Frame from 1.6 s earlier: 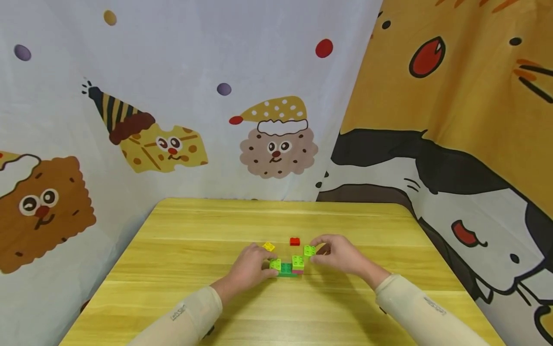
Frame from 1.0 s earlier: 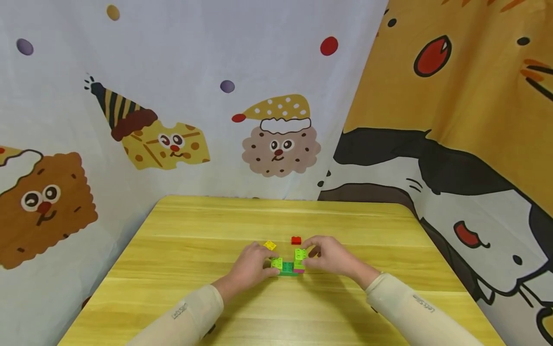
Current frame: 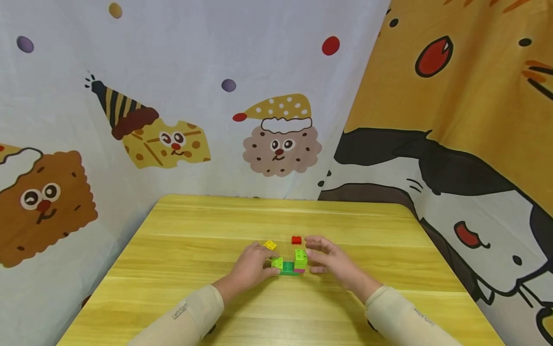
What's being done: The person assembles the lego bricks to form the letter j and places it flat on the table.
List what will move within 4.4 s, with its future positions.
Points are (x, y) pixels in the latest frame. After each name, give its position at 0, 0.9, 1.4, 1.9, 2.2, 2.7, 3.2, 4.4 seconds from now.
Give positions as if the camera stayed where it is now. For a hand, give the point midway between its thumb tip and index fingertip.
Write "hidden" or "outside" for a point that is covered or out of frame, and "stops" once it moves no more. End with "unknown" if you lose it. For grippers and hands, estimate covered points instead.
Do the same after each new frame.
left hand: (281, 266) (281, 266) (282, 266) (282, 266) (282, 266) (281, 267) (280, 266) (253, 260)
right hand: (307, 246) (301, 253) (300, 255) (300, 255) (300, 255) (301, 250) (304, 249) (309, 249)

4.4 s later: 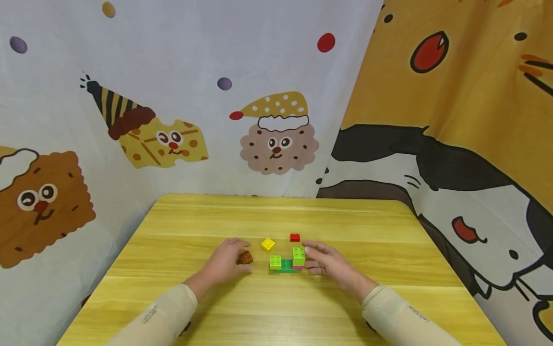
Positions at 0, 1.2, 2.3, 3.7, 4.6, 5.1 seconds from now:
orange square brick: (245, 258) (290, 240) (298, 248) stops
left hand: (252, 258) (291, 242) (301, 248) (277, 266) stops

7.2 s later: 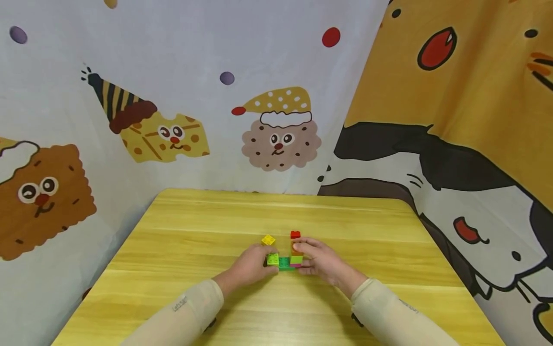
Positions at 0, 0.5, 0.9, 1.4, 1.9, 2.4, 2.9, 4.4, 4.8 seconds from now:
yellow square brick: (269, 240) (269, 240) (269, 240) (269, 240) (267, 240) (298, 241) (315, 251) (295, 242) (296, 244)
right hand: (295, 244) (300, 237) (294, 232) (273, 237) (269, 241) (301, 244) (317, 253) (298, 239) (298, 234)

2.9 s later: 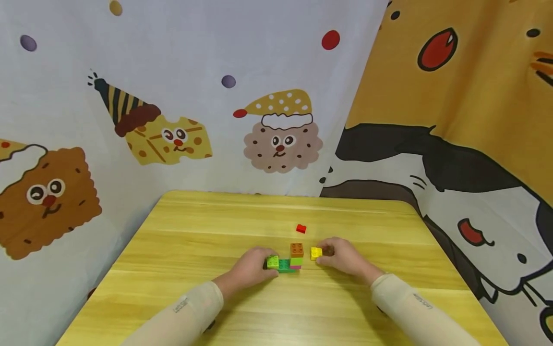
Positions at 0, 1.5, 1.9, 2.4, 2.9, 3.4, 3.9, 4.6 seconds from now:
yellow square brick: (316, 253) (296, 244) stops
right hand: (318, 254) (299, 240) (299, 235) (296, 239) (296, 237) (296, 250) stops

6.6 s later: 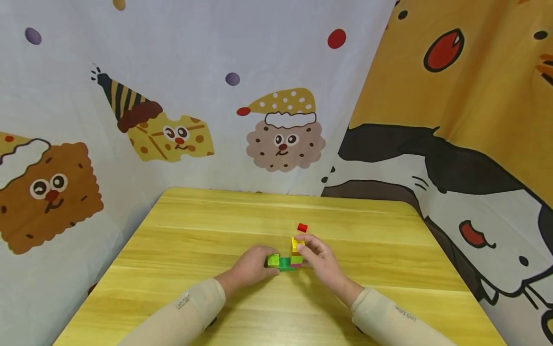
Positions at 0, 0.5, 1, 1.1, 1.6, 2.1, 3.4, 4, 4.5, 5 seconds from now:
lime green square brick: (296, 258) (296, 258) (296, 256) (296, 254) (297, 253) (300, 269) stops
green base with lime and pink bricks: (285, 262) (285, 262) (285, 262) (285, 264) (285, 270) (290, 288) stops
yellow square brick: (297, 244) (297, 244) (297, 241) (297, 240) (297, 238) (299, 255) stops
small red brick: (302, 228) (302, 228) (302, 228) (302, 228) (302, 228) (302, 228) (302, 228) (302, 228) (301, 229) (298, 242)
left hand: (281, 268) (281, 267) (280, 265) (280, 265) (283, 271) (287, 293) (288, 289) (257, 264) stops
right hand: (298, 243) (300, 241) (299, 244) (298, 242) (300, 238) (302, 251) (314, 228) (308, 222) (304, 228) (301, 241)

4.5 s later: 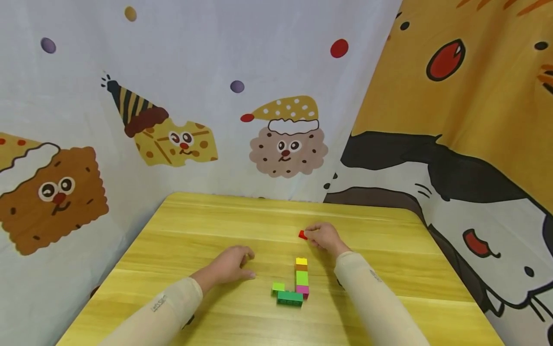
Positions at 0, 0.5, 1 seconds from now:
small red brick: (303, 235) (300, 248) (300, 250)
right hand: (306, 234) (303, 246) (302, 248)

